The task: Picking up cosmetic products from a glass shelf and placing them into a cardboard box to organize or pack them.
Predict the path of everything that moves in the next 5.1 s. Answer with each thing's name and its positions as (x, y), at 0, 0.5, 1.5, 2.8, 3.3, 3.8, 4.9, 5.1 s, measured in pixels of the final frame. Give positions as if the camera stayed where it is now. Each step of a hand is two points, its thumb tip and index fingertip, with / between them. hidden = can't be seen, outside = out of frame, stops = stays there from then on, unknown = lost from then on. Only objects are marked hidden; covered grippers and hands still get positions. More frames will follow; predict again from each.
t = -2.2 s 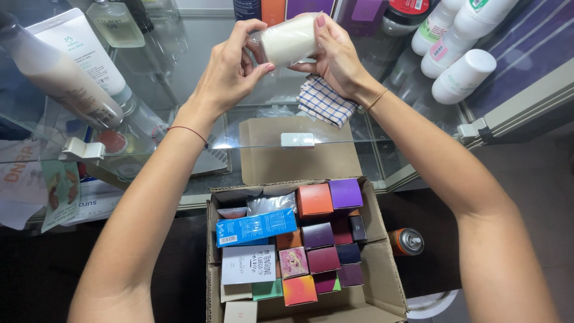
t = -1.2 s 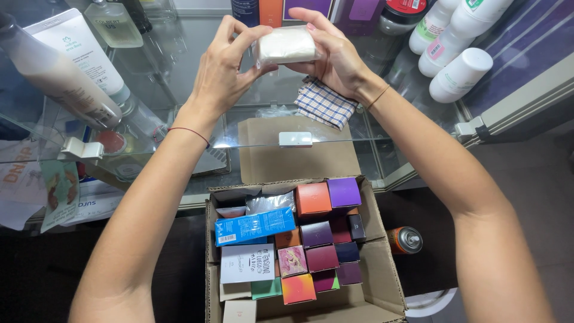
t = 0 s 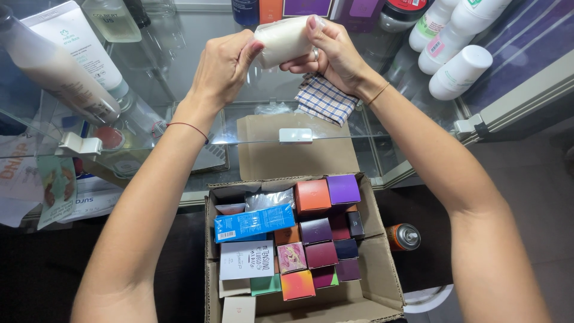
white soap bar in clear wrap: (285, 41) (287, 45) (359, 228) (340, 216) stops
purple perfume box with lighter square: (359, 10) (359, 10) hidden (346, 16) hidden hidden (282, 41) (283, 40)
left hand: (259, 43)/(241, 62) (261, 44)/(241, 66) (235, 48)/(234, 65) (254, 35)/(229, 65) (260, 41)/(233, 67) (277, 67)/(250, 7) (283, 83)/(262, 24) (287, 82)/(263, 23)
right hand: (310, 21)/(285, 26) (295, 51)/(288, 33) (364, 236)/(360, 217) (351, 17)/(369, 17) unknown

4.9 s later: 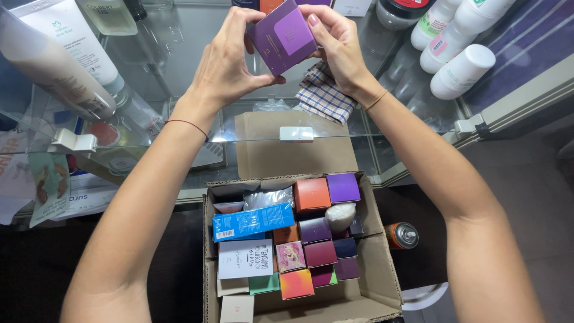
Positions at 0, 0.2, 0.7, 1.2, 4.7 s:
purple perfume box with lighter square: (283, 38) (283, 36) (287, 36) (280, 35) (235, 230)
left hand: (283, 81)/(262, 19) (286, 80)/(263, 19) (289, 73)/(270, 18) (262, 41)/(244, 60) (242, 35)/(249, 52)
right hand: (311, 18)/(294, 13) (312, 16)/(296, 9) (296, 41)/(302, 0) (290, 47)/(291, 17) (243, 245)/(238, 235)

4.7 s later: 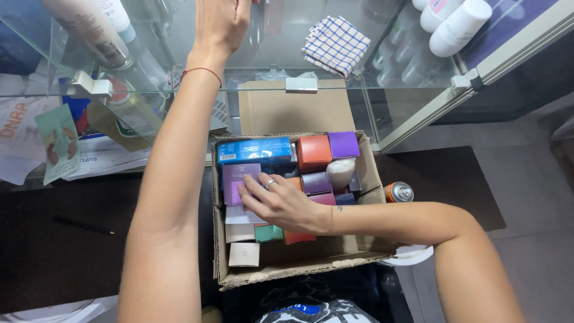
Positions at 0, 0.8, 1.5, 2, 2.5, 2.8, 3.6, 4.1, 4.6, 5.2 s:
left hand: outside/(253, 7) outside/(251, 17) outside (274, 30)/outside (278, 35)/outside (275, 28)/outside outside (284, 15)/outside (277, 20)/outside (273, 9)/outside
right hand: (248, 197)/(243, 188) outside unknown

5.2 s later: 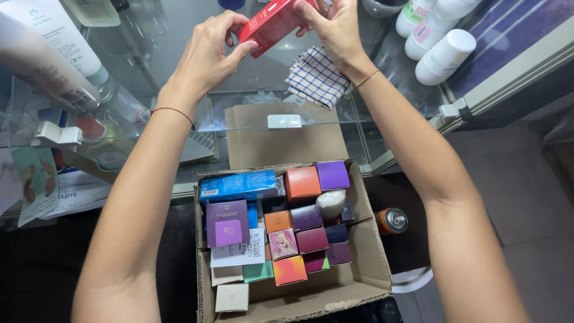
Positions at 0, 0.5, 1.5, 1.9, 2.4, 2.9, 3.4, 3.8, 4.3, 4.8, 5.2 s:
slim orange-red carton: (275, 24) (405, 130) (350, 218) (354, 231) stops
white roll-on deodorant with green label: (445, 57) (445, 57) (445, 57) (445, 57) (437, 61) (385, 49) (256, 32) (256, 27) stops
left hand: (253, 45)/(250, 31) (237, 27)/(234, 43) (236, 31)/(233, 53) (240, 26)/(240, 32) (245, 31)/(242, 40) (257, 49)/(248, 42) (264, 67)/(243, 9) (260, 55)/(239, 19) (258, 45)/(239, 15) (251, 30)/(237, 12) (264, 60)/(238, 9)
right hand: (304, 7)/outside (432, 113)/(465, 71) (360, 237)/(355, 228) (386, 163)/(393, 140) (423, 56)/(460, 40) (369, 52)/(396, 22) (266, 29)/(268, 8) (267, 39)/(270, 1) (267, 38)/outside (267, 39)/outside (270, 33)/(270, 2)

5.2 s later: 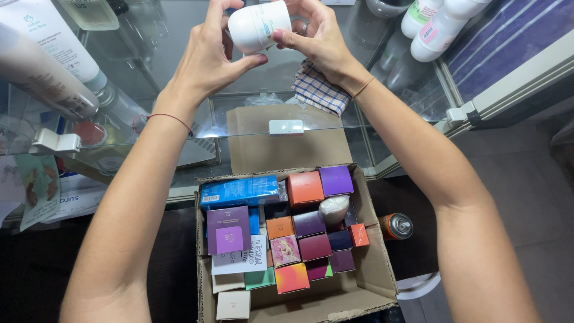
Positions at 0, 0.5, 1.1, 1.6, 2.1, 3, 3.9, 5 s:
white roll-on deodorant with green label: (259, 26) (259, 28) (259, 25) (263, 29) (263, 32) (341, 119) (354, 279) (349, 284)
left hand: (267, 62)/(240, 10) (264, 59)/(240, 23) (263, 45)/(244, 28) (261, 42)/(246, 41) (268, 72)/(252, 33) (265, 64)/(246, 22) (256, 49)/(241, 32) (255, 51)/(243, 40)
right hand: (273, 34)/(274, 2) (273, 33)/(274, 4) (271, 40)/outside (270, 41)/(274, 4) (268, 46)/(272, 10) (328, 148)/(344, 87) (361, 291)/(369, 266) outside

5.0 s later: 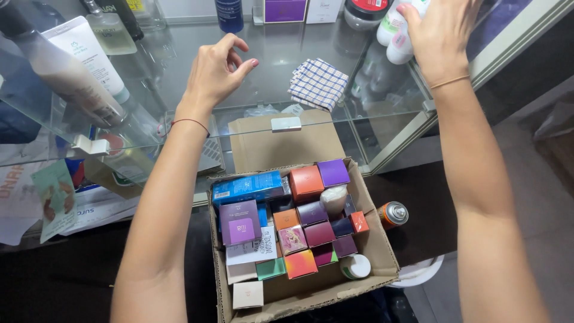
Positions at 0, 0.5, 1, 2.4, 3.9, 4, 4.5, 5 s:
white roll-on deodorant with green label: (437, 5) (418, 2) (280, 34) (257, 38) stops
left hand: (256, 63)/(245, 54) (260, 68)/(249, 51) (271, 85)/(250, 43) (263, 59)/(241, 37) (265, 73)/(241, 39) (264, 71)/(240, 40) (263, 60)/(243, 50) (264, 61)/(247, 52)
right hand: (397, 10)/outside (398, 7)/outside (273, 44)/(278, 6) (271, 41)/(266, 12) (270, 43)/(271, 25) (270, 45)/(269, 23) (268, 52)/(265, 20) (267, 50)/(266, 24)

